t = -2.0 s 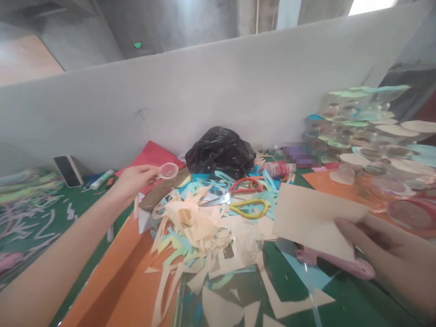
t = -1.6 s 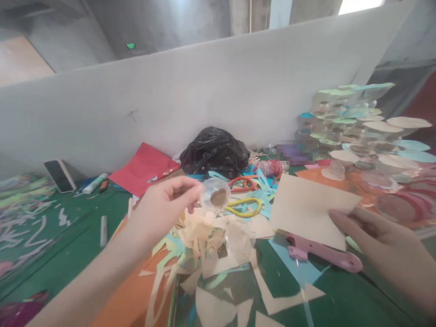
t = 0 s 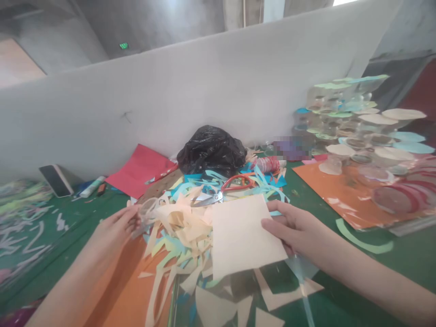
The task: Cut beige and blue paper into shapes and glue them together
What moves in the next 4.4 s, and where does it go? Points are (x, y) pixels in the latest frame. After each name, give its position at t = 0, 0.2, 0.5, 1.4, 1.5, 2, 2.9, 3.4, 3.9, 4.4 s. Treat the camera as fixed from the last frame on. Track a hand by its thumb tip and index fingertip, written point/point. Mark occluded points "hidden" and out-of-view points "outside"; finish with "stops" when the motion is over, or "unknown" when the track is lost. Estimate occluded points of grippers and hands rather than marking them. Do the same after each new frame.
beige paper piece: (244, 235) (242, 236) (240, 237) (235, 238) (236, 239) (235, 240) (238, 240) (212, 240) (199, 229) (203, 231)
red and yellow scissors: (230, 189) (230, 189) (230, 189) (230, 189) (230, 189) (230, 189) (230, 189) (230, 189) (226, 193) (229, 203)
small clear plastic cup: (146, 215) (141, 223) (137, 226) stops
left hand: (142, 207)/(143, 208) (136, 209)/(140, 209) (184, 239)/(191, 214) (233, 296)/(241, 241) (230, 294)/(240, 243) (216, 277)/(232, 243) (227, 231)/(227, 220) (200, 231)/(205, 216) (195, 222)/(194, 208) (198, 228)/(196, 212)
right hand: (258, 220)/(259, 221) (252, 219)/(253, 217) (248, 220)/(253, 217) (245, 264)/(231, 226) (244, 268)/(230, 229) (245, 269)/(230, 232) (260, 218)/(252, 216) (243, 201)/(235, 194) (243, 193)/(237, 190) (244, 192)/(242, 191)

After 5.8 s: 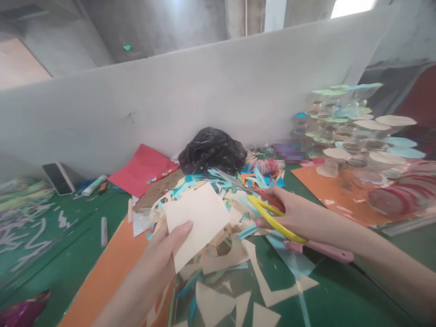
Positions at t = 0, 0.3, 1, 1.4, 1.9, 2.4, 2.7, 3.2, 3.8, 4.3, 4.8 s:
beige paper piece: (196, 221) (194, 219) (193, 218) (194, 219) (197, 222) (200, 226) (199, 227) (202, 236) (204, 234) (207, 240) (212, 235)
red and yellow scissors: (253, 198) (255, 208) (261, 245) (261, 243) (259, 246) (261, 246) (262, 247) (264, 250) (271, 251) (267, 248) (269, 247)
left hand: (195, 218)/(192, 204) (192, 215)/(190, 204) (203, 223)/(188, 206) (204, 224)/(192, 209) (206, 227)/(194, 211) (206, 228)/(198, 215) (204, 227)/(199, 218) (203, 232)/(198, 219) (209, 234)/(206, 226) (200, 233)/(202, 228) (216, 240)/(207, 218)

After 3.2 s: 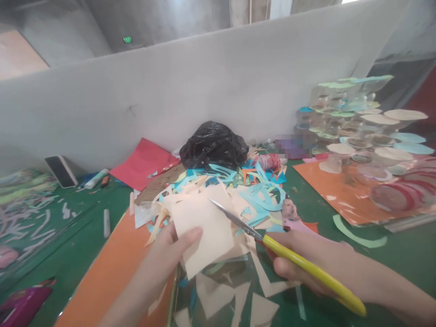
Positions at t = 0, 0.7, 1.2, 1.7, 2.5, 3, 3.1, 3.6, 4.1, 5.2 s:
beige paper piece: (202, 228) (203, 226) (207, 233) (212, 228) (208, 223) (207, 224) (206, 225) (208, 226) (210, 227) (208, 235)
left hand: (203, 224)/(198, 212) (209, 226)/(206, 219) (200, 225)/(202, 221) (216, 232)/(207, 212) (200, 219)/(206, 208) (217, 228)/(209, 211) (215, 229)/(209, 212) (217, 232)/(214, 216) (217, 233)/(214, 220) (207, 240)/(212, 233)
right hand: (263, 263)/(280, 271) (272, 273)/(285, 273) (262, 257)/(276, 276) unknown

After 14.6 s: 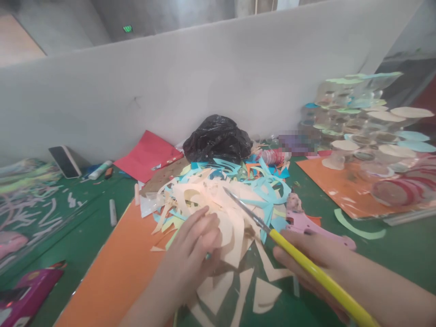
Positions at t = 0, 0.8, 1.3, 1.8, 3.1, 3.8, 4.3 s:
beige paper piece: (215, 227) (197, 224) (193, 221) (181, 217) (169, 201) hidden hidden
red and yellow scissors: (272, 233) (235, 210) (237, 219) (241, 217) stops
small clear plastic cup: hidden (207, 237) (206, 231) (195, 232) (189, 212) hidden hidden
left hand: (212, 242)/(220, 235) (206, 233)/(195, 214) (201, 229)/(186, 212) (193, 226)/(176, 211) (182, 220)/(158, 195) (183, 219)/(179, 203) (186, 231)/(190, 215)
right hand: (269, 251)/(268, 264) (240, 214)/(250, 217) (237, 213)/(236, 216) (212, 225)/(205, 194) (204, 210)/(208, 224) unknown

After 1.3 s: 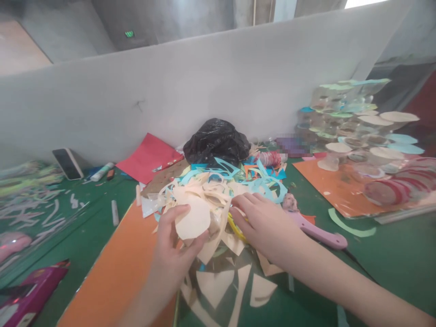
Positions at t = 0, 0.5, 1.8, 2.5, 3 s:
beige paper piece: (193, 219) (181, 215) (170, 200) hidden hidden
small clear plastic cup: (206, 229) (195, 230) (189, 210) hidden hidden
left hand: (201, 227)/(186, 211) (193, 223)/(177, 209) (183, 218)/(160, 194) (183, 217)/(180, 202) (187, 229)/(190, 214)
right hand: (235, 212)/(234, 215) (212, 223)/(205, 193) (203, 209)/(208, 222) unknown

